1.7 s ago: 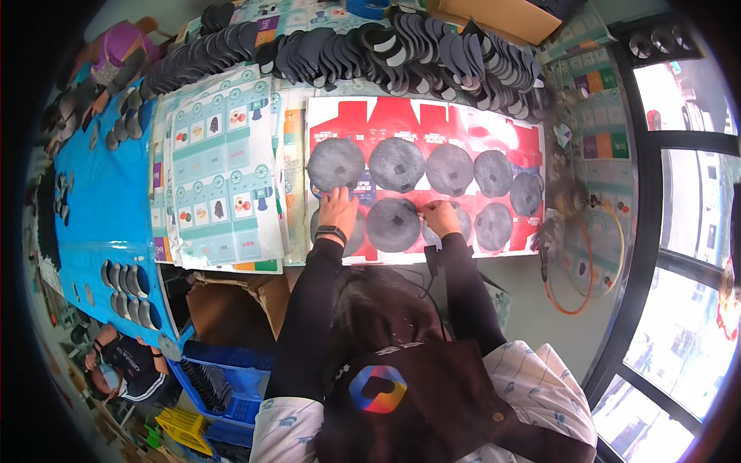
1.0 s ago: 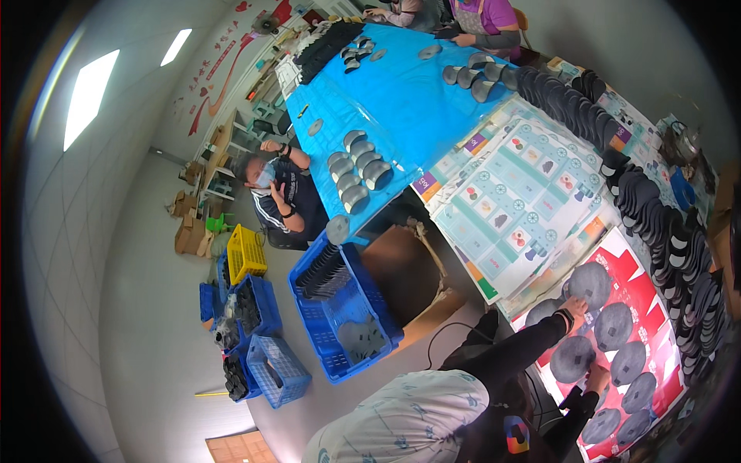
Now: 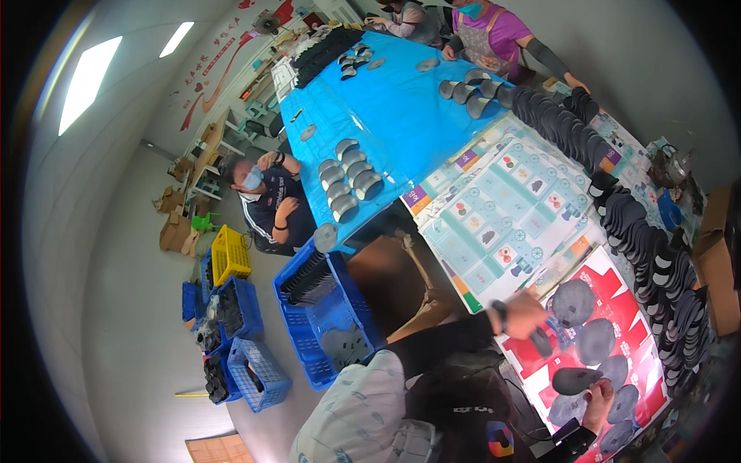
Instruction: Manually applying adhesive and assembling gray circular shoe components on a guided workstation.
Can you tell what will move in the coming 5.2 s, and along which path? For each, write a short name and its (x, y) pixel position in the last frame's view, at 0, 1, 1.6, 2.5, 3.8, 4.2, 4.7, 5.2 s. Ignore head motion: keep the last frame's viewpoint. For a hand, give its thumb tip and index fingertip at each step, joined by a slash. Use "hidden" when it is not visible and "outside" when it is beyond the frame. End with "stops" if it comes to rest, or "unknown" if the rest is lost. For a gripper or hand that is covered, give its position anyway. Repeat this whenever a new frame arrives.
gray round fabric piece: (541, 340) (505, 154) (504, 158) (509, 160) stops
gray round fabric piece: (575, 380) (541, 175) (553, 198) (560, 199) stops
left hand: (527, 327)/(531, 325) (485, 157)/(479, 149) (491, 158)/(491, 148) (490, 155)/(486, 148) (471, 171)/(477, 172) (523, 268)/(525, 264) (526, 282)/(527, 277) (533, 282)/(534, 276)
right hand: (594, 384)/(594, 386) (554, 202)/(552, 202) (564, 223)/(571, 221) (513, 193)/(517, 176) (528, 185)/(534, 180) (556, 333)/(555, 335) (591, 363)/(589, 359) (591, 357)/(587, 356)

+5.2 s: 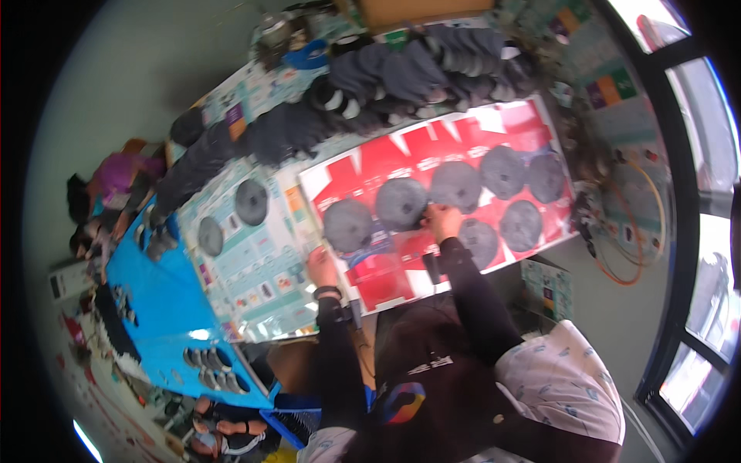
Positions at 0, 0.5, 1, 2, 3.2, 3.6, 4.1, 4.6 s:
gray round fabric piece: (347, 225) (347, 225) (347, 225) (346, 226) (279, 235) (238, 265) (238, 268) (240, 272)
gray round fabric piece: (402, 204) (402, 204) (402, 204) (402, 205) (360, 195) (264, 244) (272, 243) (271, 243)
left hand: (325, 252)/(320, 247) (324, 244)/(318, 237) (331, 241)/(325, 234) (325, 232)/(321, 240) (272, 258)/(264, 255) (234, 281)/(232, 279) (239, 290)/(236, 285) (234, 291)/(232, 289)
right hand: (431, 204)/(428, 207) (430, 203)/(434, 207) (434, 204)/(436, 208) (433, 218)/(429, 224) (374, 195)/(372, 191) (289, 239)/(290, 235) (295, 234)/(292, 230) (300, 241)/(294, 229)

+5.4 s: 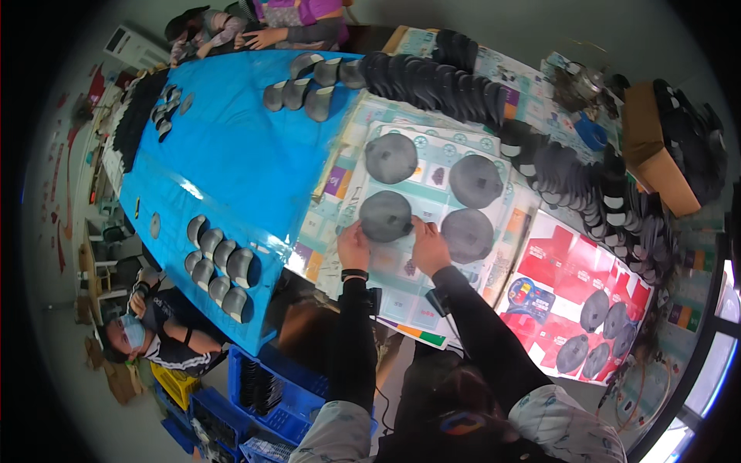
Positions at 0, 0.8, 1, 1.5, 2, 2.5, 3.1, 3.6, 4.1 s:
left hand: (360, 232)/(360, 223) (384, 249)/(386, 242) (374, 257)/(375, 250) (420, 308)/(421, 316) unknown
right hand: (419, 240)/(415, 218) (443, 234)/(448, 214) (435, 277)/(431, 259) (568, 365)/(567, 360) (605, 402)/(605, 400) (595, 391)/(596, 389) (596, 373)/(598, 369) (597, 368)/(598, 360) (587, 351)/(587, 345)

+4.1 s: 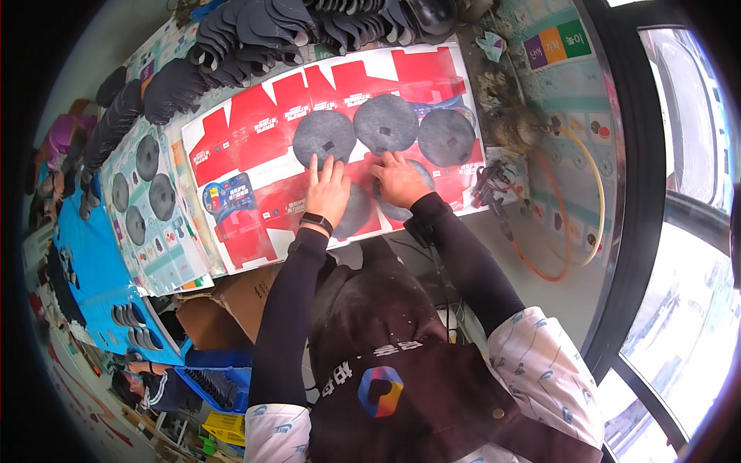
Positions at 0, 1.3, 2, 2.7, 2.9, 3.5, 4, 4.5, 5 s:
gray round fabric piece: (347, 211) (172, 255) (152, 262) (147, 271) stops
gray round fabric piece: (402, 191) (233, 238) (181, 244) stops
left hand: (343, 185)/(342, 179) (167, 277)/(163, 273) (154, 280)/(156, 277) (160, 280)/(158, 280) (164, 278)/(159, 278) (162, 275)/(158, 270) (165, 277)/(163, 274) (166, 278)/(170, 272) (169, 273)/(171, 274)
right hand: (381, 182)/(375, 175) (235, 229)/(240, 221) (197, 232)/(192, 224) (241, 211)/(244, 210) (274, 221)/(274, 220) (345, 241)/(340, 238) (386, 241)/(380, 238) (365, 233)/(359, 232) (368, 240)/(369, 232)

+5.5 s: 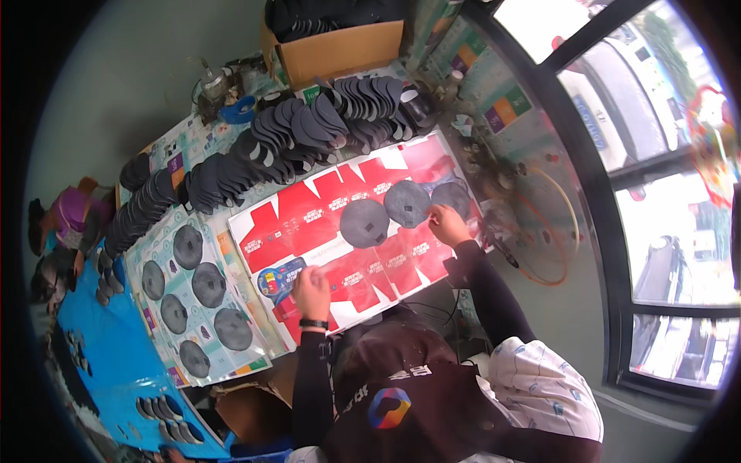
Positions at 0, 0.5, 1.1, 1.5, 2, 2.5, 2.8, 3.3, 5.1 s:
gray round fabric piece: (153, 279) (153, 279) (153, 279) (153, 279) (153, 279) (153, 279) (153, 279) (153, 279) (133, 312)
gray round fabric piece: (188, 247) (188, 247) (188, 247) (188, 247) (188, 247) (188, 247) (188, 247) (188, 247) (169, 271)
gray round fabric piece: (208, 285) (208, 285) (208, 285) (208, 285) (208, 285) (208, 285) (208, 285) (208, 285) (194, 301)
gray round fabric piece: (195, 359) (195, 359) (195, 359) (195, 359) (195, 359) (195, 359) (195, 359) (195, 359) (176, 385)
gray round fabric piece: (233, 329) (233, 329) (233, 329) (233, 329) (233, 329) (233, 329) (233, 329) (233, 329) (216, 349)
gray round fabric piece: (364, 223) (364, 223) (364, 223) (364, 223) (364, 223) (356, 220) (307, 265) (196, 373) (191, 347)
gray round fabric piece: (406, 204) (406, 204) (406, 204) (406, 204) (407, 206) (406, 190) (379, 164) (177, 290) (157, 313)
white and teal printed sheet: (191, 301) (191, 301) (191, 301) (191, 301) (191, 301) (191, 301) (191, 301) (191, 301) (188, 321)
left hand: (321, 275)/(315, 269) (338, 243)/(331, 238) (352, 260)/(352, 263) (347, 256)/(346, 262) (349, 250)/(345, 256) (344, 248)/(343, 248) (304, 294)/(296, 290) (225, 377)/(215, 373) (231, 376)/(231, 371)
right hand: (434, 221)/(426, 211) (389, 204)/(380, 197) (390, 203)/(388, 200) (386, 202)/(384, 201) (385, 201)/(385, 200) (400, 178)/(398, 174) (387, 163)/(390, 159) (199, 265)/(200, 261) (311, 261)/(313, 262)

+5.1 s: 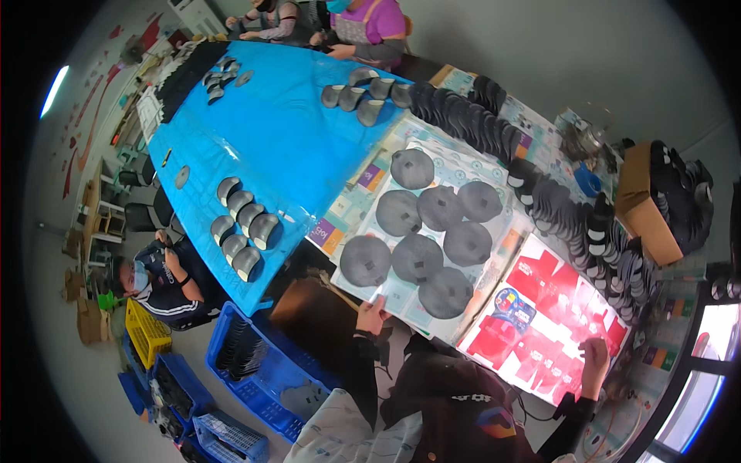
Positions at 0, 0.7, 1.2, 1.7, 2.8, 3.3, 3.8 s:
gray round fabric piece: (412, 169) (272, 162) (260, 171) stops
gray round fabric piece: (478, 201) (316, 120) (293, 129) stops
gray round fabric piece: (398, 213) (294, 183) (294, 165) stops
gray round fabric piece: (468, 243) (338, 139) (322, 150) stops
gray round fabric piece: (366, 260) (314, 222) (314, 205) stops
gray round fabric piece: (446, 293) (364, 166) (343, 187) stops
gray round fabric piece: (417, 258) (331, 181) (316, 180) stops
gray round fabric piece: (440, 208) (305, 151) (288, 155) stops
gray round fabric piece: (599, 372) (599, 372) (599, 372) hidden (586, 359) (584, 360) (505, 375)
white and teal printed sheet: (424, 234) (323, 170) (321, 159) stops
left hand: (380, 297)/(384, 294) (345, 218)/(350, 213) (383, 280)/(391, 275) (392, 406)/(394, 400) (382, 433)/(384, 427) outside/(152, 461) unknown
right hand: (589, 345)/(587, 346) (589, 371)/(587, 372) (578, 407)/(577, 403) (603, 355)/(605, 349) (602, 349)/(603, 343) (594, 364)/(595, 350) (522, 395)/(521, 382)

